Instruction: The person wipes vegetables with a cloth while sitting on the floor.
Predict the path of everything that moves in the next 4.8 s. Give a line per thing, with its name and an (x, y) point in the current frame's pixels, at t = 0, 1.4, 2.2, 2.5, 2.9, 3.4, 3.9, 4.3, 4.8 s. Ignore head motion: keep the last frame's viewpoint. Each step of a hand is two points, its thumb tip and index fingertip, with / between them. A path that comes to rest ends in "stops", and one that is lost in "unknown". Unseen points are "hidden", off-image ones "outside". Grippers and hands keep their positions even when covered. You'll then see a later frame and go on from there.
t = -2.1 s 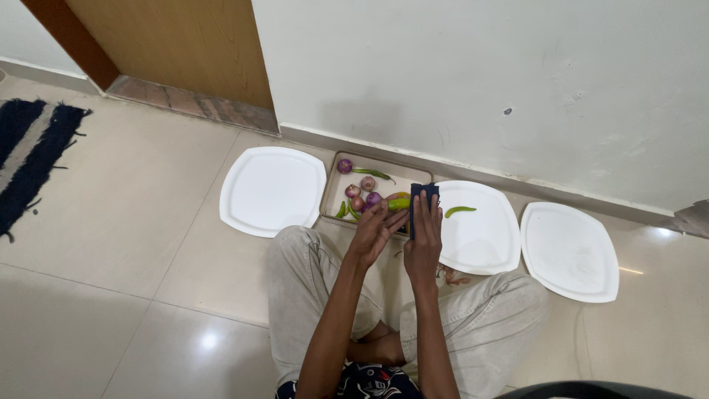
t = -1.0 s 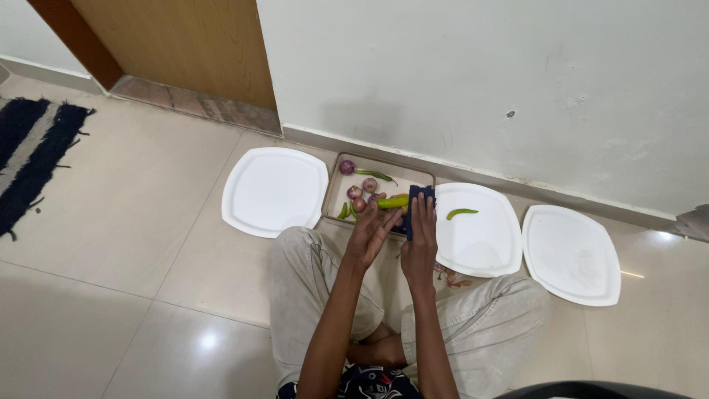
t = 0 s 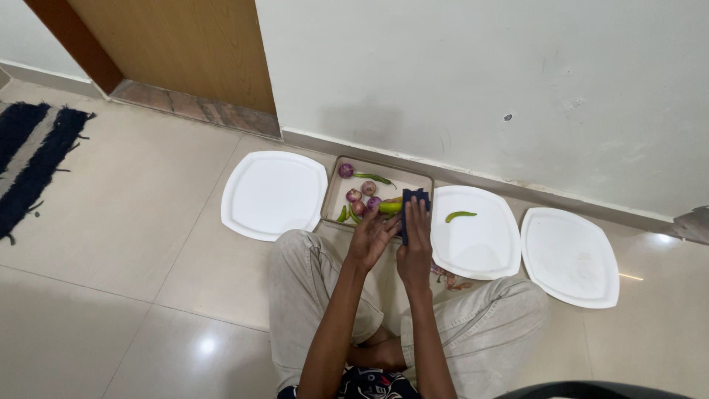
dark blue cloth: (415, 204) (398, 206) (413, 204) (399, 204) (417, 203) (412, 204) (411, 206) (394, 209) (387, 211)
large light green chili: (395, 207) (415, 205) (396, 205) (417, 204) (396, 203) (393, 209) (394, 212) (413, 212) (408, 212)
right hand: (411, 243)/(409, 202) (390, 237)/(389, 205) (411, 243)/(409, 202) (389, 233)/(389, 204) (413, 245)/(412, 200) (410, 242)/(408, 202) (415, 246)/(411, 202) (392, 240)/(388, 208) (384, 238)/(380, 209)

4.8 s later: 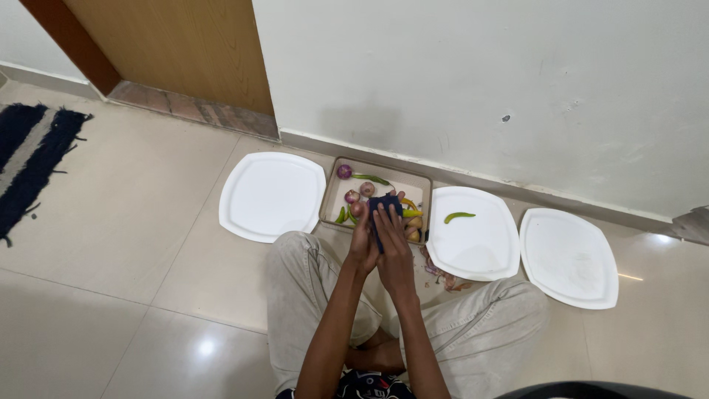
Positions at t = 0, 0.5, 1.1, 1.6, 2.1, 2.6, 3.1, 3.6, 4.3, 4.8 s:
dark blue cloth: (384, 212) (393, 210) (385, 216) (398, 196) (399, 191) (413, 188) (411, 196) (414, 194) (408, 208) (411, 209)
large light green chili: (405, 213) (411, 208) (405, 213) (415, 192) (417, 195) (396, 196) (396, 201) (396, 201) (394, 216) (394, 213)
left hand: (363, 205)/(391, 195) (372, 203)/(400, 201) (364, 205)/(391, 198) (375, 175)/(404, 174) (378, 176)/(406, 179) (379, 176)/(402, 179) (380, 181)/(404, 187) (379, 179)/(404, 183) (381, 211)/(403, 207) (378, 207)/(400, 200)
right hand: (381, 238)/(377, 209) (389, 244)/(383, 210) (390, 250)/(377, 218) (405, 232)/(389, 197) (403, 221)/(392, 189) (412, 223)/(407, 185) (411, 229)/(405, 189) (410, 230)/(406, 192) (403, 238)/(411, 201) (412, 246)/(407, 203)

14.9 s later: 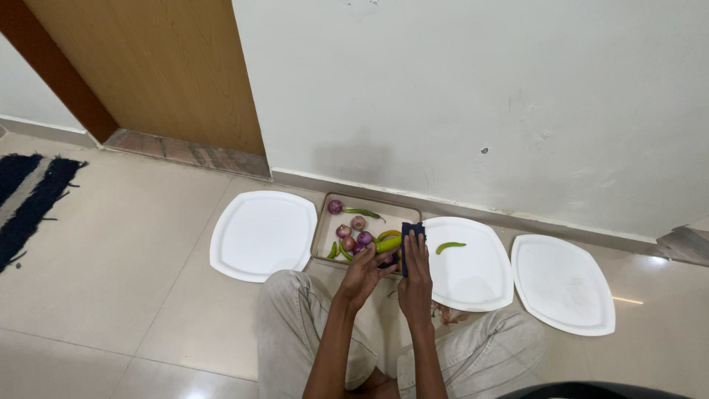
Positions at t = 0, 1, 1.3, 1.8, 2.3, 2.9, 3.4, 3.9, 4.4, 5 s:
dark blue cloth: (413, 238) (404, 240) (395, 240) (397, 242) (404, 239) (391, 235) (396, 217) (405, 213) (399, 217) (397, 214)
large light green chili: (392, 244) (390, 243) (414, 245) (418, 246) (388, 244) (410, 232) (412, 215) (420, 207) (412, 211) (384, 215)
left hand: (372, 244)/(388, 240) (379, 242)/(395, 245) (378, 243)/(391, 240) (382, 247)/(397, 244) (377, 241)/(395, 240) (372, 232)/(388, 231) (378, 214)/(393, 214) (386, 212)/(402, 210) (380, 215)/(395, 214) (377, 214)/(397, 215)
right hand: (412, 280)/(408, 235) (403, 277)/(399, 236) (389, 270)/(387, 241) (394, 278)/(389, 242) (395, 270)/(397, 237) (396, 273)/(384, 237) (402, 244)/(388, 219) (410, 241)/(398, 216) (401, 248)/(392, 223) (402, 245)/(391, 218)

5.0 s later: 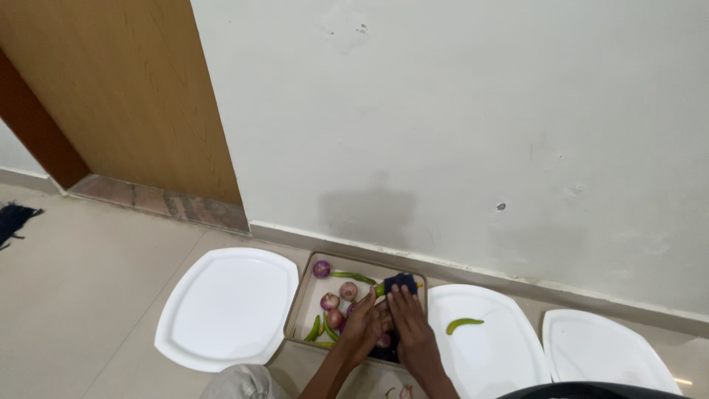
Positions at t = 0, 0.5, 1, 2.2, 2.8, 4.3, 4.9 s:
dark blue cloth: (400, 287) (399, 296) (414, 284) (388, 283) (398, 287) (401, 286) (405, 284)
large light green chili: (383, 288) (389, 285) (392, 283) (407, 282) (385, 293) stops
left hand: (374, 287)/(400, 288) (368, 285)/(390, 278) (373, 284)/(391, 281) (371, 287)/(385, 283) (374, 293)/(389, 289) (368, 289)/(379, 292) (372, 289)/(389, 285)
right hand: (405, 328)/(392, 293) (404, 336)/(388, 299) (417, 323)/(409, 284) (388, 329)/(379, 288) (398, 323)/(393, 283) stops

